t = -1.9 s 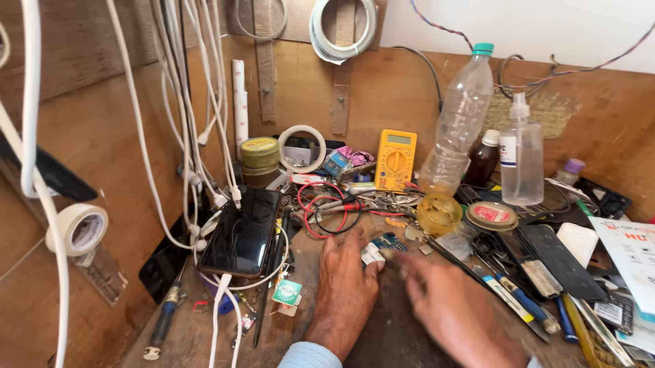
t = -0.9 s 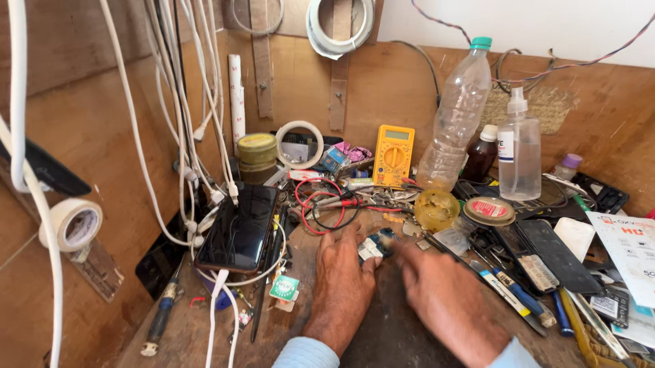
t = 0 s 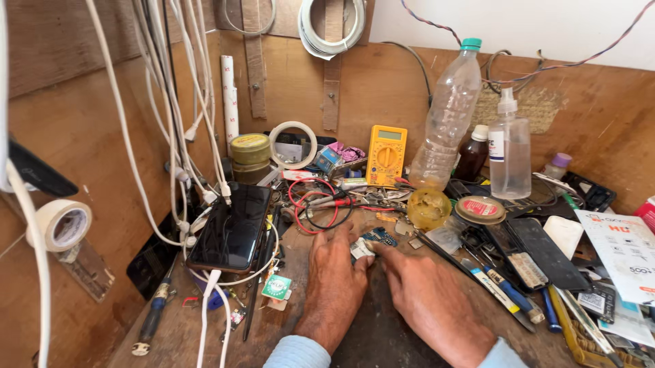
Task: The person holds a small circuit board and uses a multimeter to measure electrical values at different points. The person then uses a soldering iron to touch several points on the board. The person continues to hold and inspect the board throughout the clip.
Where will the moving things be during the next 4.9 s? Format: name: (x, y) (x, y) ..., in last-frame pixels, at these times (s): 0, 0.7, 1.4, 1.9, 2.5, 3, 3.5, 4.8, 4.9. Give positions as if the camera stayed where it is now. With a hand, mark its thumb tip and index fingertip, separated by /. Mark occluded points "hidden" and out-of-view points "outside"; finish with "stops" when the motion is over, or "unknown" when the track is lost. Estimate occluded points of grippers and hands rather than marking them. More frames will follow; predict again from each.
left hand: (368, 258)/(350, 222) (363, 261)/(344, 225) (362, 264)/(345, 227) (362, 263)/(345, 228) (361, 261)/(343, 225) (360, 258)/(345, 222) (360, 259)/(343, 223) (354, 256)/(339, 221) (354, 255)/(339, 220)
right hand: (393, 267)/(384, 248) (403, 272)/(389, 253) (388, 268)/(378, 246) (388, 263)/(379, 241) (388, 264)/(377, 240) (390, 264)/(380, 242) (388, 264)/(377, 241) (376, 256)/(370, 236) (375, 258)/(365, 235)

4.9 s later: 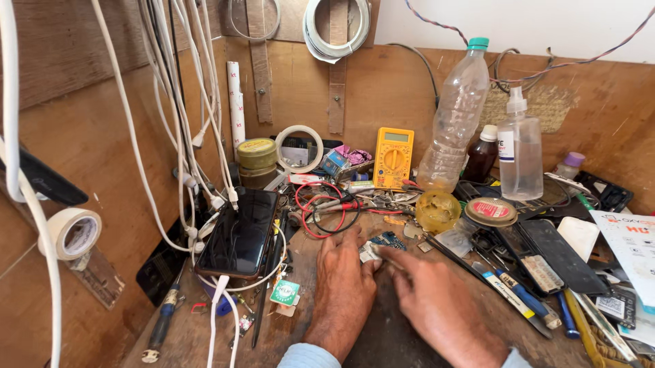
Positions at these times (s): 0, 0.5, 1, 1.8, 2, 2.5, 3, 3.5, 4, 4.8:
green and white toothbrush: hidden (388, 244) (383, 244) (375, 242) hidden hidden hidden (385, 234) (403, 234) (429, 234)
right hand: (395, 265)/(383, 242) (400, 269)/(389, 245) (400, 267)/(389, 244) (392, 269)/(382, 246) (387, 269)/(377, 245) (394, 267)/(379, 248) (398, 268)/(385, 243) (399, 265)/(387, 241) (388, 257)/(379, 237) (422, 245)/(422, 236)

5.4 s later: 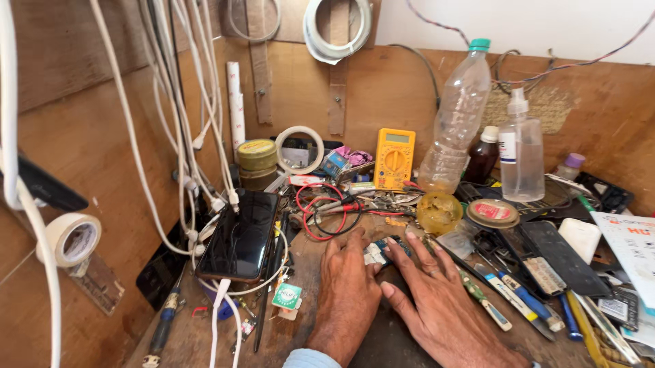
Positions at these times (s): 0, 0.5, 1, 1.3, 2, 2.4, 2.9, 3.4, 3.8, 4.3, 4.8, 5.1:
left hand: (371, 266)/(362, 231) (374, 265)/(362, 228) (375, 263)/(364, 228) (373, 265)/(361, 229) (373, 261)/(362, 225) (372, 262)/(360, 226) (374, 259)/(360, 224) (373, 261)/(359, 226) (372, 261)/(359, 227) (377, 260)/(363, 225) (332, 185)/(330, 180) (334, 198)/(336, 195)
right hand: (387, 287)/(393, 240) (418, 266)/(417, 260) (390, 276)/(398, 240) (395, 278)/(395, 249) (404, 263)/(403, 239) (388, 280)/(388, 246) (406, 257)/(409, 240) (392, 272)/(386, 249) (392, 274)/(386, 250) (438, 251)/(445, 234) (435, 258)/(444, 239) (432, 255)/(440, 238)

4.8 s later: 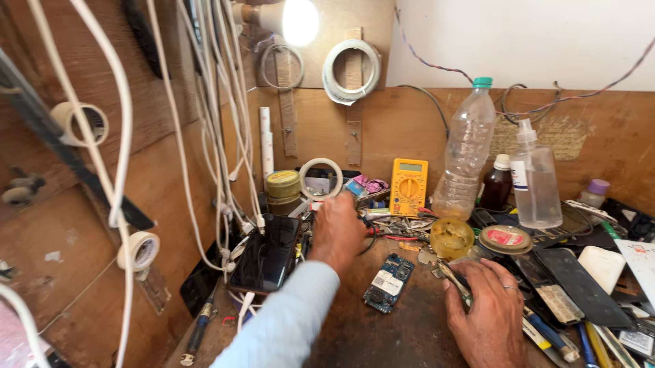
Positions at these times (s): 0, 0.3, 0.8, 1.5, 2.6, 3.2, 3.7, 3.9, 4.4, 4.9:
red multimeter probe: hidden hidden hidden (391, 233) hidden (391, 246) (389, 247) (388, 246) (400, 247) (404, 242)
black multimeter probe: hidden hidden hidden (385, 240) hidden (391, 259) (386, 262) (385, 261) (395, 258) (398, 251)
left hand: (351, 215)/(350, 210) (355, 227)/(357, 224) (354, 198)/(349, 196) (363, 232)/(372, 221) (390, 249)/(403, 233) (401, 190)/(405, 188) (408, 192)/(409, 189) (411, 193)/(410, 189) (415, 182)/(404, 180) (415, 147)/(410, 159)
right hand: (449, 286)/(456, 268) (445, 283)/(452, 267) (445, 281)/(453, 267) (440, 272)/(444, 252) (402, 258)/(404, 239) (411, 274)/(416, 260) (410, 277)/(412, 259) (410, 278)/(411, 261) (413, 271)/(413, 255) (416, 266)/(417, 253)

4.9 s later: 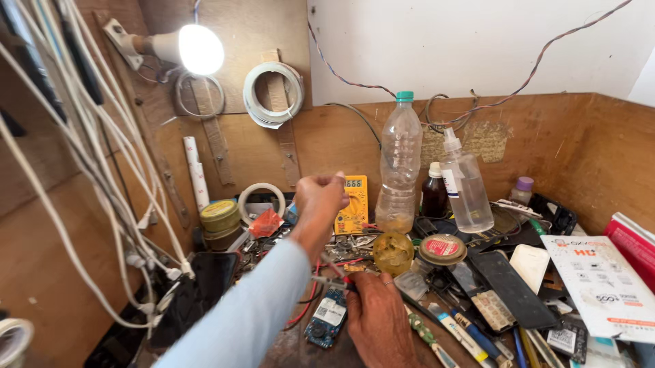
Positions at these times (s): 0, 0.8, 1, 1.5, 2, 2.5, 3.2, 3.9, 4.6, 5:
red multimeter probe: (337, 271) (343, 263) (359, 264) (384, 264) (311, 222) (355, 246) (358, 264) (370, 283) (258, 252) (371, 269)
black multimeter probe: (332, 282) (318, 264) (313, 272) (283, 279) (314, 284) (284, 277) (297, 281) (314, 292) (305, 303) (277, 279)
left hand: (342, 172)/(340, 183) (329, 268)/(328, 271) (325, 276)/(326, 272) (290, 276)/(287, 274) (322, 275)/(320, 265) (289, 271)/(289, 268) (305, 275)/(303, 272) (320, 287)/(320, 283) (322, 288)/(323, 273) (286, 274)/(288, 267)
right hand: (351, 294)/(352, 280) (355, 280)/(345, 276) (351, 283)/(346, 277) (375, 268)/(378, 272) (312, 227)/(308, 228) (340, 270)/(340, 262) (342, 287)/(342, 280) (353, 304)/(353, 299) (268, 286)/(263, 279) (357, 286)/(359, 284)

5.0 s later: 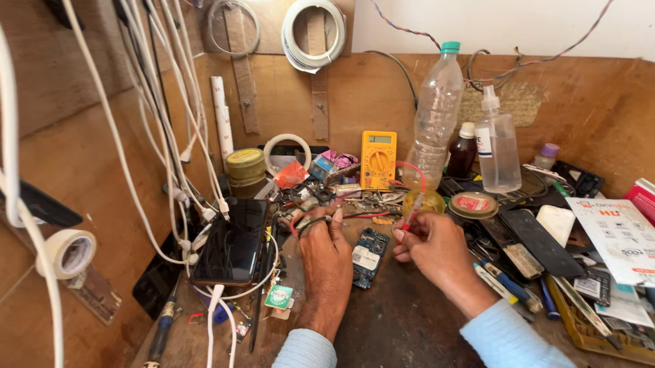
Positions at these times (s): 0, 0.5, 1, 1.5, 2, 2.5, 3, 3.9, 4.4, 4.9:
red multimeter probe: (411, 215) (412, 215) (419, 221) (422, 224) (421, 224) (424, 224) (416, 227) (414, 211) (336, 196) (336, 202)
black multimeter probe: (325, 218) (333, 227) (340, 226) (342, 224) (345, 223) (343, 222) (344, 226) (342, 199) (356, 186) (354, 192)
left hand: (337, 213)/(334, 208) (338, 214)/(337, 236) (348, 221)/(345, 223) (348, 216)/(345, 220) (352, 217)/(350, 220) (353, 218)/(347, 222) (348, 217)/(345, 220) (347, 207)/(355, 199) (354, 204)/(343, 202) (354, 208)/(356, 207)
right hand: (398, 230)/(398, 229) (397, 227)/(395, 225) (398, 228)/(395, 224) (396, 229)/(395, 228) (396, 231)/(396, 230) (397, 231)/(395, 232) (393, 233)/(394, 233) (395, 223)/(398, 207) (369, 213)/(361, 214) (356, 220)/(355, 216)

